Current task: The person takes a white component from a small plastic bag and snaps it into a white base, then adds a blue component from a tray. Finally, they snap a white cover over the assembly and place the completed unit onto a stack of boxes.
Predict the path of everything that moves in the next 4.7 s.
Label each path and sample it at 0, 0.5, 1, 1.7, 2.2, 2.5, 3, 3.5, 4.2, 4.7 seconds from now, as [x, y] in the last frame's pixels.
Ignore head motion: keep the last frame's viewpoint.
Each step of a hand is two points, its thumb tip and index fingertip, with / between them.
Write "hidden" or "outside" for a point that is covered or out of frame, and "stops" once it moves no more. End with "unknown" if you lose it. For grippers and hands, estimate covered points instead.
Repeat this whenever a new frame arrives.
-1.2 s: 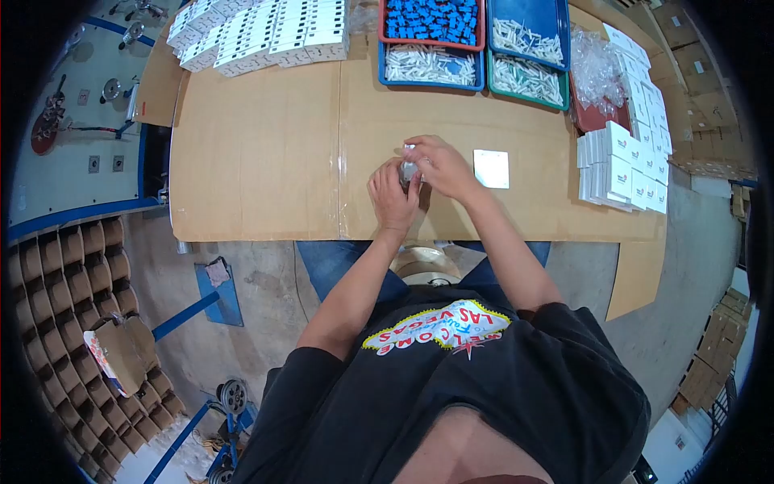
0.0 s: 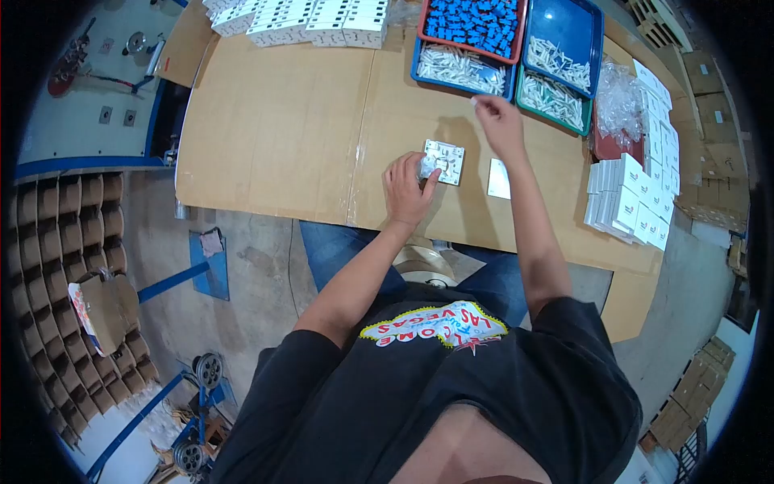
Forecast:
small clear plastic bag: [427, 167] [428, 167] [427, 170] [422, 171] [424, 172] [425, 173] [428, 175] [483, 193] [495, 212] [510, 226]
small white plastic component: [474, 102] [437, 159] hidden hidden hidden hidden hidden hidden hidden hidden
left hand: [438, 172]/[421, 155] [439, 173]/[426, 154] [437, 175]/[425, 154] [433, 176]/[424, 156] [432, 177]/[425, 156] [434, 180]/[423, 155] [440, 182]/[424, 154] [470, 199]/[467, 185] [477, 217]/[479, 206] [493, 234]/[496, 216]
right hand: [475, 106]/[476, 103] [440, 161]/[437, 153] [436, 165]/[433, 161] [423, 162]/[423, 162] [420, 162]/[420, 161] [416, 169]/[419, 165] [433, 175]/[430, 175] [499, 189]/[491, 187] [503, 227]/[504, 220] [517, 236]/[517, 225]

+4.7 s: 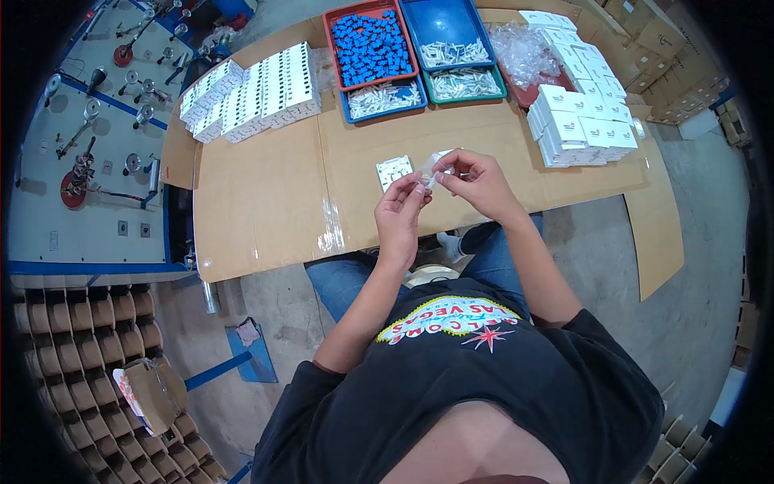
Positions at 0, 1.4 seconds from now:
small clear plastic bag: [431, 174] [429, 193]
right hand: [439, 179]/[436, 171] [436, 188]/[433, 190]

